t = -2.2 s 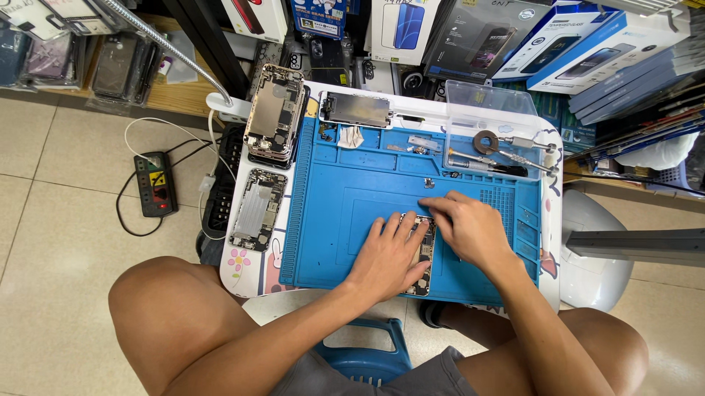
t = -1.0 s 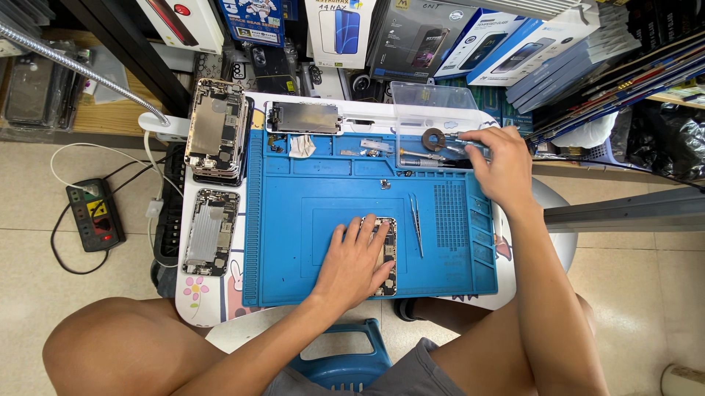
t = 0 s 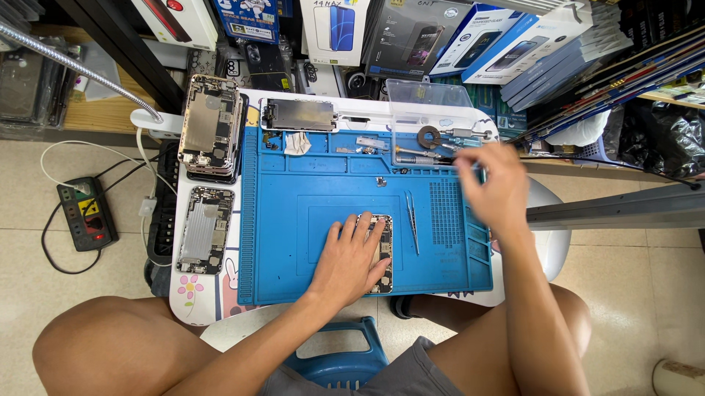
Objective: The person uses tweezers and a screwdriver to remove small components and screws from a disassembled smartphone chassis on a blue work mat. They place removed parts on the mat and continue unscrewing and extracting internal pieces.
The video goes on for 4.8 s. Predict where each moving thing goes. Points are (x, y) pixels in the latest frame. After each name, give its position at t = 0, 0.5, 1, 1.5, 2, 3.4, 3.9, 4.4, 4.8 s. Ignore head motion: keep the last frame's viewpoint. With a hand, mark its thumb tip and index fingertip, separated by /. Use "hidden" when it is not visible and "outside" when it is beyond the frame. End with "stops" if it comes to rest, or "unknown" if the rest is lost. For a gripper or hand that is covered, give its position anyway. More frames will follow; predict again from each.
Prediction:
metal tweezers: (412, 221) (412, 221) (440, 208) (415, 201) (410, 201) (405, 187) stops
right hand: (461, 161)/(456, 159) (415, 211)/(408, 212) (420, 197)/(415, 190) (395, 200)/(394, 198) (391, 199)/(389, 196) (384, 180)/(382, 180) stops

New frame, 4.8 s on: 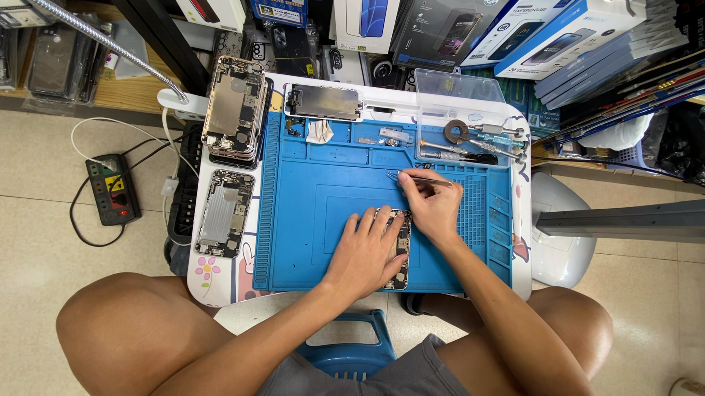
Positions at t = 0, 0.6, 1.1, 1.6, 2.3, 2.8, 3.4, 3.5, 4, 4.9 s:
blue and silver precision screwdriver: (497, 139) (497, 139) (497, 139) (497, 139) (503, 137) (525, 141) (427, 193) (421, 199) (407, 196) (395, 199)
metal tweezers: (423, 180) (445, 209) (436, 215) (437, 221) (437, 221) (437, 221) (437, 221) hidden hidden hidden
left hand: (406, 256)/(402, 218) (411, 299)/(407, 226) (393, 296)/(403, 233) (391, 284)/(398, 231) (393, 279)/(394, 234) (394, 281)/(395, 233) (402, 284)/(392, 237) stops
right hand: (403, 174)/(402, 173) (437, 200)/(432, 199) (428, 230)/(431, 223) (502, 157)/(493, 155) (524, 144)/(525, 137) (556, 130)/(555, 122) (420, 193)/(425, 185) (412, 201)/(412, 194) (390, 198)/(391, 196) (381, 202)/(379, 195)

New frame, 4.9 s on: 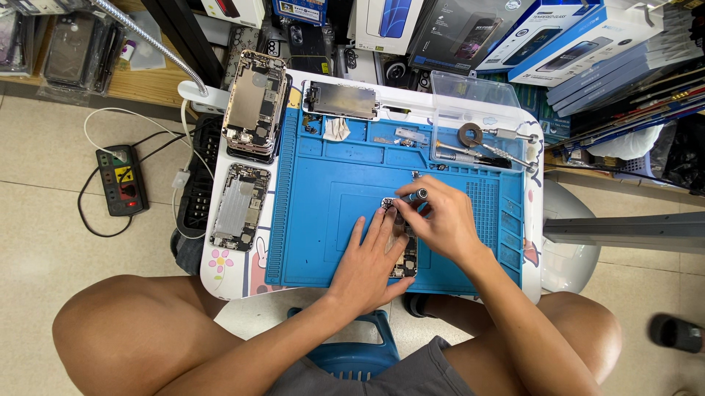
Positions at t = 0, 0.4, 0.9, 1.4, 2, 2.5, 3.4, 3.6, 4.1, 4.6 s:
right hand: (398, 200)/(396, 194) (404, 188)/(408, 190) (405, 190)/(401, 182) (405, 188)/(401, 184) (401, 196)/(395, 183) (405, 201)/(398, 184) (405, 199)/(401, 192) (405, 201)/(403, 192) stops

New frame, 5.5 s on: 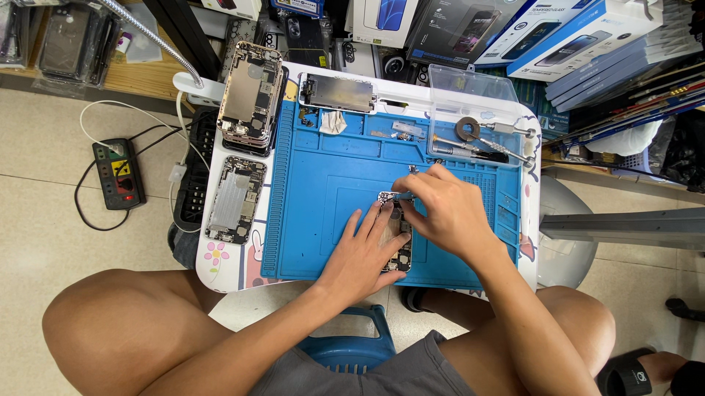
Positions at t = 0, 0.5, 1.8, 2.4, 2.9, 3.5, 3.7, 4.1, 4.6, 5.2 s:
blue and silver precision screwdriver: (404, 196) (405, 197) (422, 191) (412, 191) (411, 192) (412, 192) (412, 192) (419, 189) (411, 190) (418, 192)
right hand: (405, 202)/(398, 192) (408, 201)/(401, 193) (419, 190)/(416, 190) (418, 191)/(410, 187) (418, 191)/(408, 189) (422, 193)/(410, 190) (424, 195)/(410, 190) (427, 194)/(416, 189) (419, 190)/(408, 187) (402, 190)/(405, 193)

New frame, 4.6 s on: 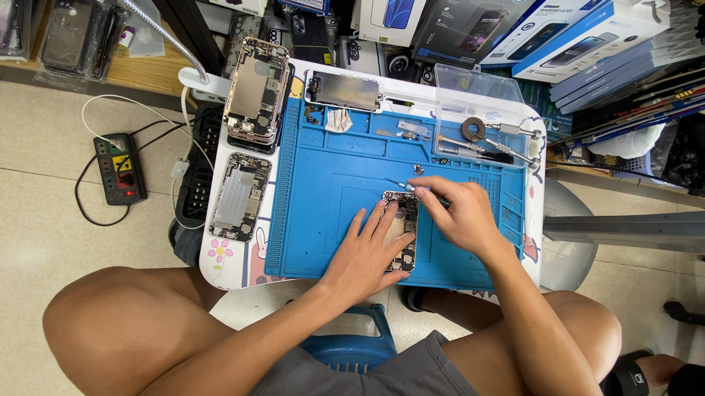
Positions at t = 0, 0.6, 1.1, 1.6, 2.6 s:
right hand: (424, 190)/(413, 187) (407, 190)/(409, 192) (404, 192)/(408, 193) (402, 195)/(405, 195) (397, 195)/(403, 194)

